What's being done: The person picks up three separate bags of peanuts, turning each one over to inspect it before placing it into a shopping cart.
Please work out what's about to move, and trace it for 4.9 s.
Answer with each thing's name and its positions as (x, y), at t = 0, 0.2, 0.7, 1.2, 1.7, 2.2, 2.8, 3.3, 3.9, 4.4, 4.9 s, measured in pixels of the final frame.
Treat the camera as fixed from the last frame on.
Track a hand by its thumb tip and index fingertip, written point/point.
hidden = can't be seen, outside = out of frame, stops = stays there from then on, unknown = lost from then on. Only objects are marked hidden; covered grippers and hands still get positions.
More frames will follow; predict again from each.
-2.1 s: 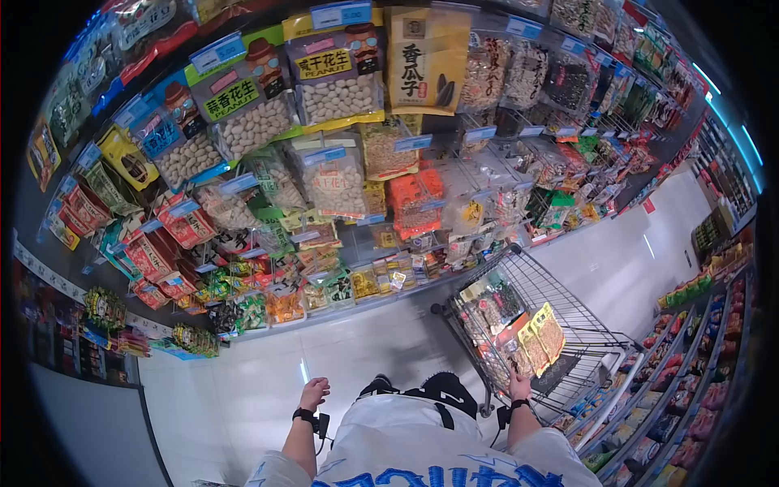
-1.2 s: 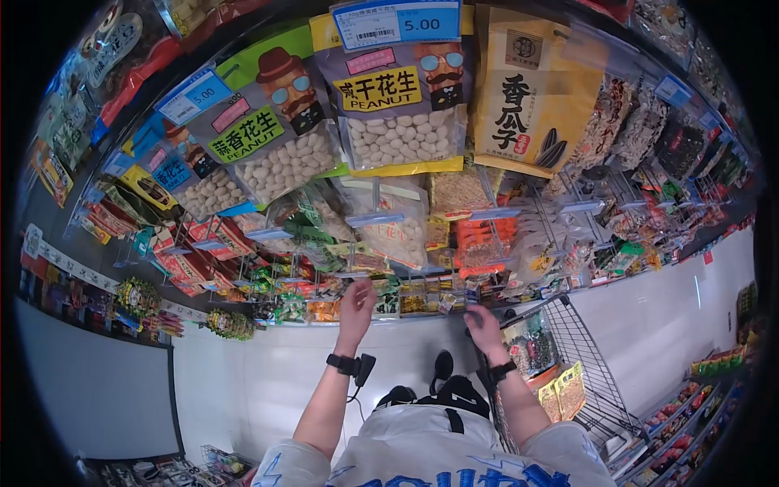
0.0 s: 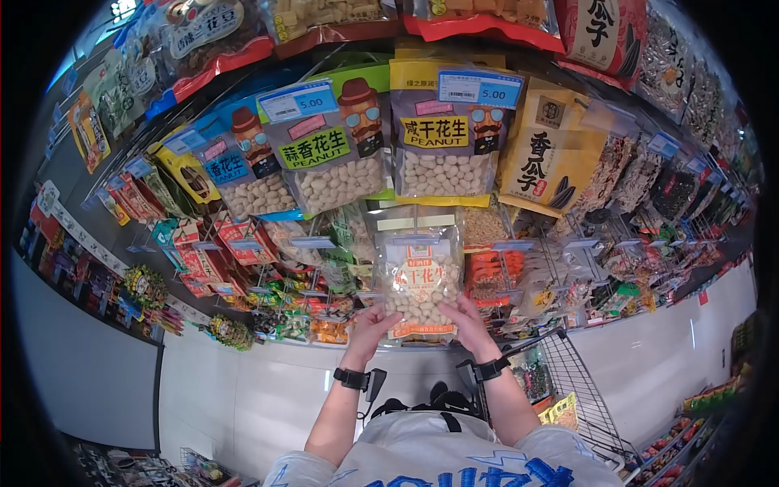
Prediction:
clear bag of peanuts with orange print: (420, 276) (415, 296) (409, 356) (395, 358) (406, 357) (423, 368) (401, 347) (418, 364) (427, 415) (409, 370) (409, 398)
left hand: (398, 316)/(398, 306) (389, 337)/(393, 327) (375, 386)/(380, 376) (399, 416)/(390, 380) (399, 422)/(403, 390) (405, 431)/(406, 394) (415, 422)/(391, 386) (391, 404)/(397, 379) (397, 402)/(388, 390) (385, 404)/(368, 380) (340, 386)/(367, 382)
right hand: (444, 305)/(440, 293) (432, 336)/(428, 321) (411, 404)/(418, 381) (404, 412)/(415, 379) (460, 405)/(476, 373) (464, 434)/(451, 408) (410, 448)/(410, 408) (452, 401)/(455, 372) (451, 398)/(456, 381) (450, 388)/(453, 372) (451, 396)/(443, 388)

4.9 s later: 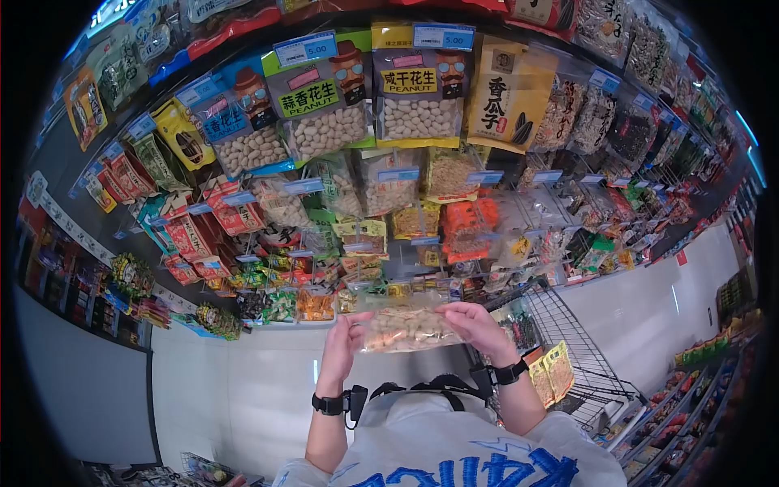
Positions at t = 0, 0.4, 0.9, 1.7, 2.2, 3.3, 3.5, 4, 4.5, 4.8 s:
clear bag of peanuts with orange print: (408, 326) (393, 321) (398, 309) (512, 333) (526, 344) (508, 335) stops
left hand: (340, 315)/(365, 315) (330, 313)/(365, 332) (372, 347)/(353, 304) (507, 333)/(504, 333) (522, 348)/(513, 350) (519, 357)/(516, 351) (498, 354)/(495, 350) (403, 320)/(403, 317) (377, 253)/(376, 245) (379, 210)/(363, 201)
right hand: (449, 314)/(439, 310) (450, 308)/(431, 324) (444, 352)/(453, 311) (530, 358)/(524, 349) (531, 361)/(530, 357) (529, 369)/(523, 370) (525, 370)/(520, 365) (467, 329)/(461, 323) (431, 239)/(426, 234) (420, 199)/(425, 189)

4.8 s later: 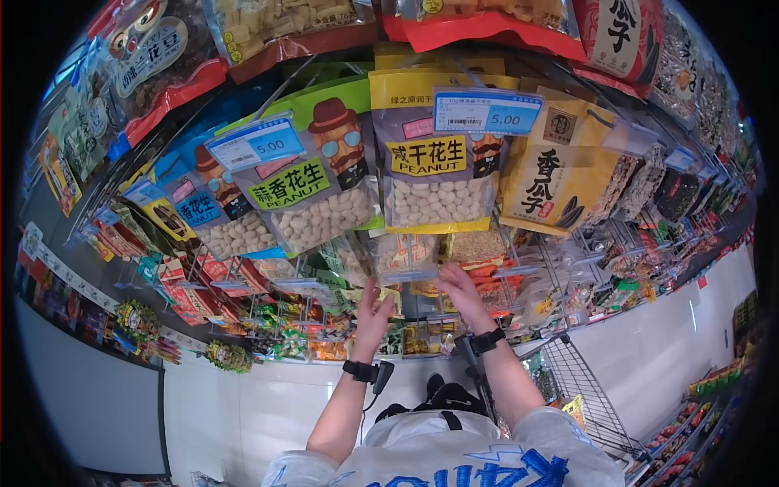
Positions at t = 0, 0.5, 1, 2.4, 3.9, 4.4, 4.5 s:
clear bag of peanuts with orange print: (405, 253) (404, 259) (407, 295) (455, 387) (444, 378) (403, 394) (405, 398)
left hand: (390, 297)/(373, 280) (385, 289)/(369, 276) (382, 309)/(370, 290) (442, 461)/(427, 424) (415, 456)/(398, 429) (402, 432)/(391, 404) (404, 434)/(397, 406)
right hand: (438, 281)/(445, 264) (432, 269)/(438, 253) (438, 305)/(435, 292) (463, 431)/(467, 403) (455, 439)/(462, 405) (430, 470)/(426, 454) (450, 456)/(451, 440)

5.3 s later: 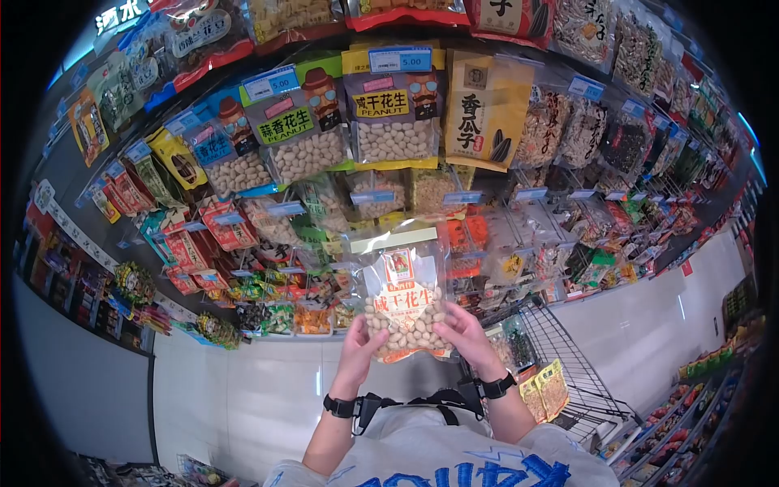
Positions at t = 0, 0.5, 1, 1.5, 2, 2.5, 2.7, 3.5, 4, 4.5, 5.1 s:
clear bag of peanuts with orange print: (402, 297) (394, 297) (371, 305) (348, 359) (371, 351) (408, 359) (414, 355) (514, 342) (518, 351) (515, 353) (506, 354)
left hand: (387, 332)/(380, 314) (373, 333)/(361, 310) (347, 335)/(338, 311) (329, 351)/(320, 331) (332, 348)/(337, 331) (355, 339)/(377, 355) (381, 352)/(385, 342) (506, 354)/(501, 346) (507, 370)/(503, 355) (504, 369)/(500, 358) (480, 358)/(477, 347)
right hand: (436, 327)/(436, 301) (423, 327)/(423, 301) (398, 329)/(400, 302) (382, 348)/(372, 329) (393, 364)/(397, 344) (447, 365)/(432, 365) (456, 361)/(451, 349) (519, 362)/(517, 362) (524, 362)/(524, 363) (517, 369)/(519, 375) (512, 374)/(520, 375)

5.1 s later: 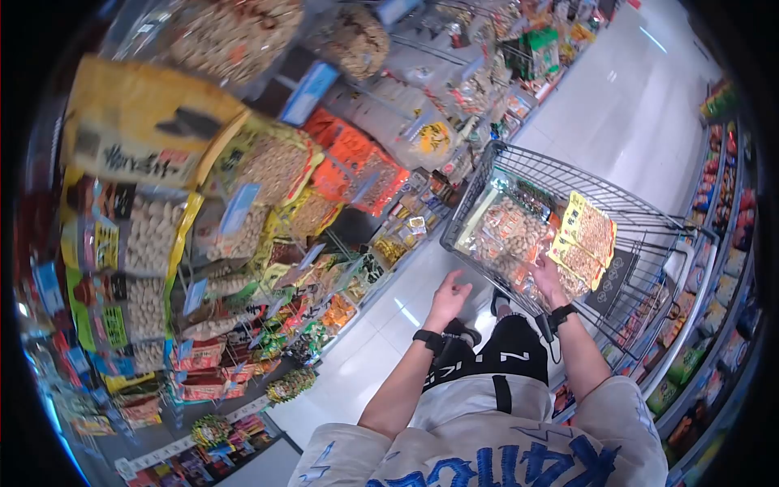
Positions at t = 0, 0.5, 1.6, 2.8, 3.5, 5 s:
clear bag of peanuts with orange print: (235, 233) (235, 233) (243, 241) (228, 256) (236, 311) (285, 336)
left hand: (470, 285)/(460, 270) (349, 347)/(346, 333) (241, 263)/(229, 266) (227, 290)/(232, 283) (227, 343)/(244, 325) (304, 398)/(285, 374)
right hand: (526, 264)/(539, 253) (408, 308)/(419, 285) (246, 235)/(248, 206) (254, 275)/(248, 264) (257, 348)/(259, 323) (326, 383)/(310, 338)

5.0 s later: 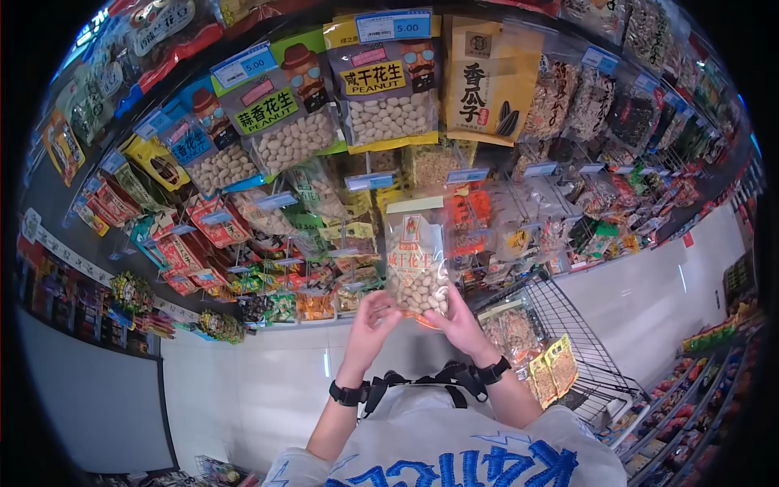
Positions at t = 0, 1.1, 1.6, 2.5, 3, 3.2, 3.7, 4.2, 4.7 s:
clear bag of peanuts with orange print: (417, 263) (409, 280) (405, 263) (393, 280) (415, 314) (411, 288) (400, 279) (381, 295) (383, 296)
left hand: (398, 315)/(380, 290) (371, 316)/(388, 302) (416, 323)/(395, 293) (372, 305)/(370, 287) (384, 307)/(376, 283) (388, 305)/(382, 282) (372, 298)/(357, 273) (320, 295)/(361, 303) (346, 312)/(348, 291)
right hand: (427, 314)/(436, 277) (444, 316)/(434, 290) (425, 322)/(431, 285) (441, 292)/(441, 267) (449, 287)/(448, 282) (453, 288)/(453, 278) (440, 293)/(438, 268) (443, 278)/(419, 289) (420, 320)/(431, 292)

